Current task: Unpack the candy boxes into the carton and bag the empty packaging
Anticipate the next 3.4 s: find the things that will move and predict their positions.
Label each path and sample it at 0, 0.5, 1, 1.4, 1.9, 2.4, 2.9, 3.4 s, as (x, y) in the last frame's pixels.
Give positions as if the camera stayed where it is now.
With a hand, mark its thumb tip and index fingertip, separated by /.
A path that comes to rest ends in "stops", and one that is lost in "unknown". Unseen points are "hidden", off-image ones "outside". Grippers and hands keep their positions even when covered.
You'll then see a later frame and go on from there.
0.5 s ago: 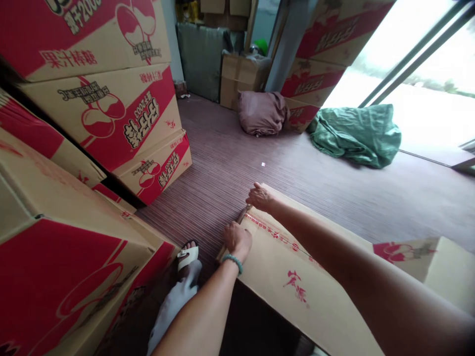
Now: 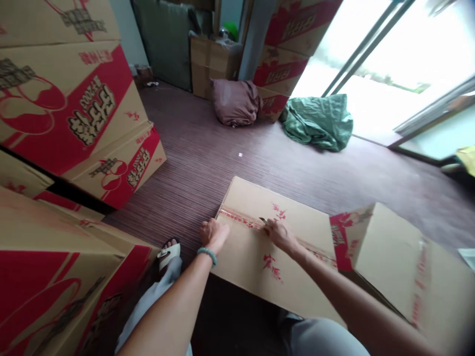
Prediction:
cardboard candy box with red printed tape: (275, 242) (275, 243) (275, 243) (274, 242) (275, 247) (266, 258) (261, 280) (264, 278)
small box cutter: (263, 221) (266, 223) (265, 225) (264, 224) (263, 228) (259, 244) (241, 276) (259, 286)
left hand: (223, 227)/(216, 226) (221, 227)/(216, 225) (219, 229)/(216, 226) (219, 229)/(217, 226) (218, 232)/(217, 231) (212, 231)/(206, 229) (230, 235)/(218, 216) (230, 229)/(216, 215)
right hand: (264, 224)/(265, 229) (270, 226)/(268, 230) (264, 226)/(266, 233) (265, 225)/(269, 236) (262, 228)/(269, 239) (259, 248)/(266, 257) (242, 277)/(249, 288) (258, 289)/(260, 299)

